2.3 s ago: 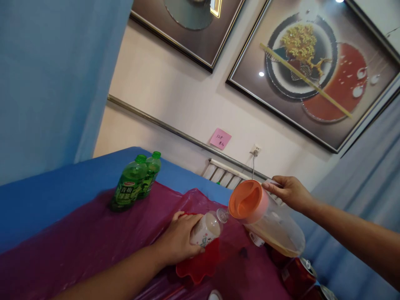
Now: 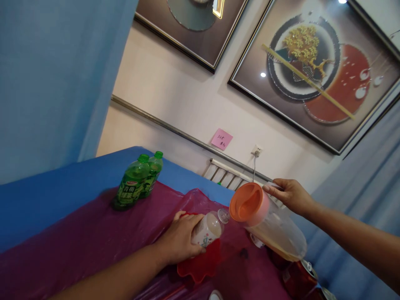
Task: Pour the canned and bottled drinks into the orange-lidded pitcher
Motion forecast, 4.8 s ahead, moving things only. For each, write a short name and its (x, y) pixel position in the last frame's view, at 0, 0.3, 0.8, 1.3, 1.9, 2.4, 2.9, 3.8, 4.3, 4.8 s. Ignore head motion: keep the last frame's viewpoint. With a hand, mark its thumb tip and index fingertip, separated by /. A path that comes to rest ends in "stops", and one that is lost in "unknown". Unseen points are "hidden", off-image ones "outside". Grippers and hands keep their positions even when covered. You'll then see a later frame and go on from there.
clear pitcher with orange lid: (268, 222) (268, 222) (267, 221) (267, 222) (267, 222) (268, 222) (266, 223) hidden hidden (256, 212)
clear bottle with white illustrated label: (209, 229) (209, 229) (209, 230) (209, 229) (208, 230) (208, 230) (208, 230) (204, 222) stops
left hand: (203, 256)/(208, 221) (203, 255)/(208, 222) (204, 255)/(208, 222) (203, 255)/(208, 221) (203, 254)/(208, 223) (202, 255)/(207, 225) (202, 254)/(207, 226) (201, 240)/(202, 209) (201, 239)/(203, 215) (202, 240)/(202, 214)

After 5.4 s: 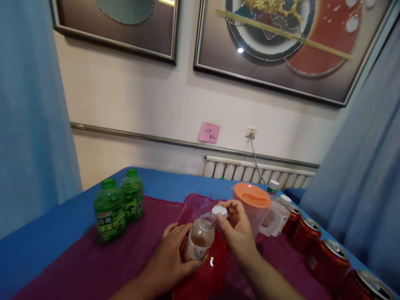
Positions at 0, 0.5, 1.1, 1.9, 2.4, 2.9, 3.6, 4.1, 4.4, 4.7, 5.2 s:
clear bottle with white illustrated label: (200, 239) (202, 243) (204, 247) (205, 250) (205, 249) (205, 248) (204, 247) (203, 245) (194, 232) (204, 237) (297, 235)
white bottle cap: (219, 212) (218, 223) (222, 231) (223, 235) (222, 234) (223, 235) (221, 232) (216, 224) (194, 200) (211, 218) (309, 211)
left hand: (197, 263)/(200, 228) (197, 271)/(204, 236) (198, 273)/(206, 240) (197, 276)/(209, 243) (197, 276)/(207, 242) (197, 273)/(206, 237) (198, 274)/(207, 236) (201, 273)/(205, 234) (198, 251)/(194, 220) (200, 262)/(198, 223) (196, 240)/(195, 219)
right hand: (218, 214)/(223, 208) (218, 232)/(218, 216) (224, 242)/(220, 224) (222, 243)/(224, 230) (223, 245)/(224, 224) (224, 247)/(229, 223) (227, 244)/(226, 225) (226, 242)/(227, 221) (217, 244)/(218, 222) (199, 254)/(208, 217) (295, 230)/(305, 218)

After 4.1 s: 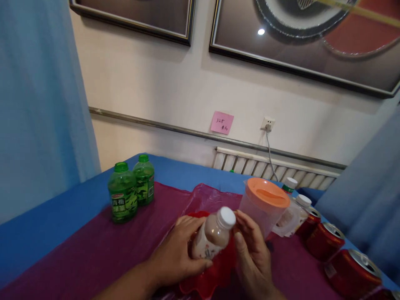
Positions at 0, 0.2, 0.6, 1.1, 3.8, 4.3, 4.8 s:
clear bottle with white illustrated label: (211, 237) (203, 223) (213, 229) (318, 239) (319, 246) stops
white bottle cap: (226, 217) (203, 190) (221, 211) (335, 215) (329, 225) stops
green plastic tea bottle: (123, 193) (123, 193) (123, 193) (123, 193) (129, 203) (147, 201) (164, 199)
left hand: (208, 263)/(213, 225) (206, 241)/(202, 210) (207, 252)/(207, 214) (204, 230)/(204, 210) (138, 208)/(127, 206) unknown
right hand: (236, 237)/(238, 216) (226, 238)/(228, 216) (207, 246)/(218, 209) (314, 233)/(327, 222) outside (301, 287)/(292, 280) (255, 271)/(253, 269)

